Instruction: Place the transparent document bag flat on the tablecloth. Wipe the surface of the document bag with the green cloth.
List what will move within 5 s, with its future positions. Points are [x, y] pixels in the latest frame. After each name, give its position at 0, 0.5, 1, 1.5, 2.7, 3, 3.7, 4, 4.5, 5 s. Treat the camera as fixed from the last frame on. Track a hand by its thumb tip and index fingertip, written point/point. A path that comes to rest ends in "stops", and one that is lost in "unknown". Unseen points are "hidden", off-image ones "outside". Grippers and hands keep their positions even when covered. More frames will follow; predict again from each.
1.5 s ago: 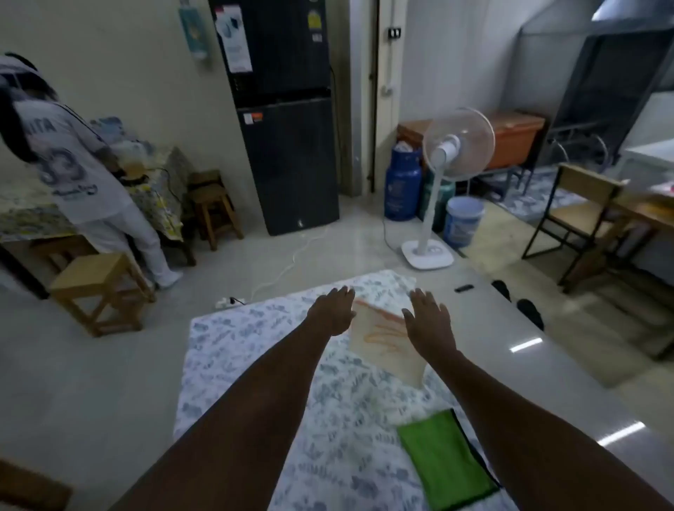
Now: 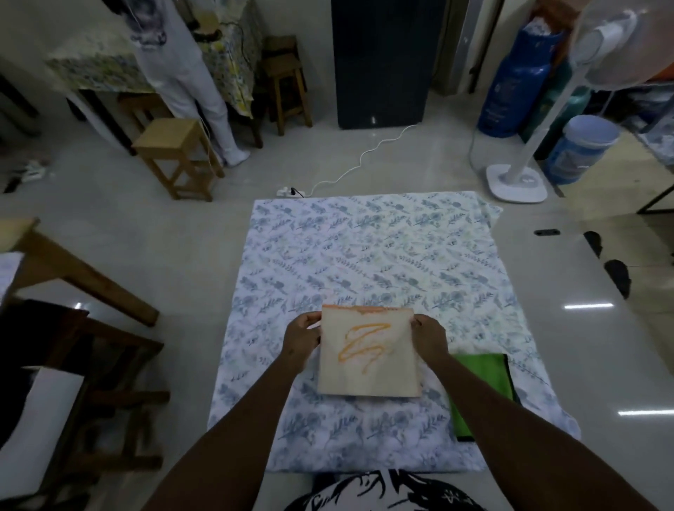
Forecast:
green cloth with black trim: [484, 388] [484, 388] [487, 394] [453, 376] [373, 346] [389, 345] [369, 343] [379, 346] [355, 343] [354, 345]
left hand: [324, 329]/[326, 318] [348, 350]/[349, 326] [422, 393]/[428, 363] [386, 377]/[385, 348] [331, 398]/[319, 341] [331, 399]/[319, 339] [331, 400]/[320, 341] [330, 398]/[318, 340] [332, 401]/[319, 341] [332, 398]/[304, 342]
right hand: [419, 324]/[413, 322] [417, 352]/[418, 331] [456, 390]/[464, 368] [456, 378]/[447, 359] [349, 356]/[350, 332] [367, 343]/[365, 321] [344, 341]/[345, 320] [365, 348]/[362, 325] [335, 341]/[335, 320] [338, 347]/[333, 328]

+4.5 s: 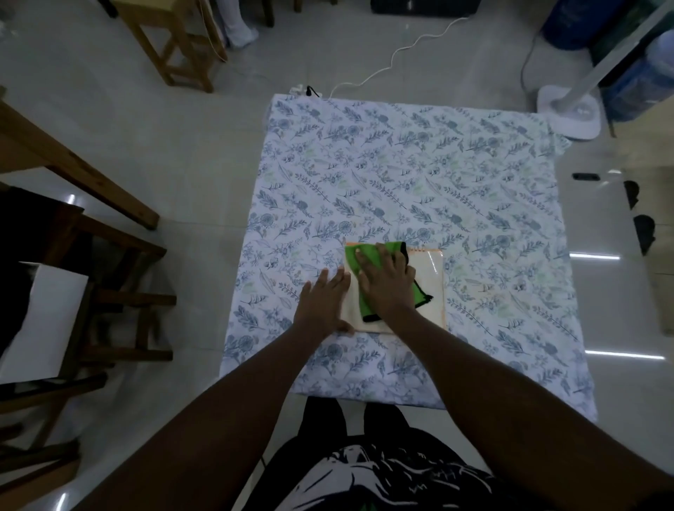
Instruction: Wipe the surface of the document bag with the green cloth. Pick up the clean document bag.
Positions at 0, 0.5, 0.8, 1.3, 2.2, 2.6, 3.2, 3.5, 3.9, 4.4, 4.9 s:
transparent document bag with orange zipper: [394, 290] [394, 290] [394, 290] [394, 290] [394, 290] [394, 290] [394, 290] [394, 290] [395, 296] [403, 270] [402, 242]
green cloth with black trim: [385, 280] [386, 282] [398, 315] [381, 315] [427, 281] [431, 315] [494, 329] [488, 325] stops
left hand: [354, 334]/[345, 272] [356, 332]/[327, 271] [356, 332]/[328, 272] [354, 330]/[330, 272] [353, 330]/[347, 272] [353, 331]/[347, 272] [391, 330]/[389, 297] [377, 311]/[367, 278] [354, 289]/[338, 276] [358, 241]/[352, 241] [353, 224]/[354, 215]
right hand: [363, 274]/[364, 252] [366, 282]/[361, 261] [375, 327]/[362, 304] [362, 327]/[351, 306] [403, 276]/[411, 253] [422, 321]/[414, 296] [476, 327]/[491, 303] [453, 314]/[464, 295] [439, 287]/[441, 291] [463, 250]/[459, 252] [459, 230]/[464, 238]

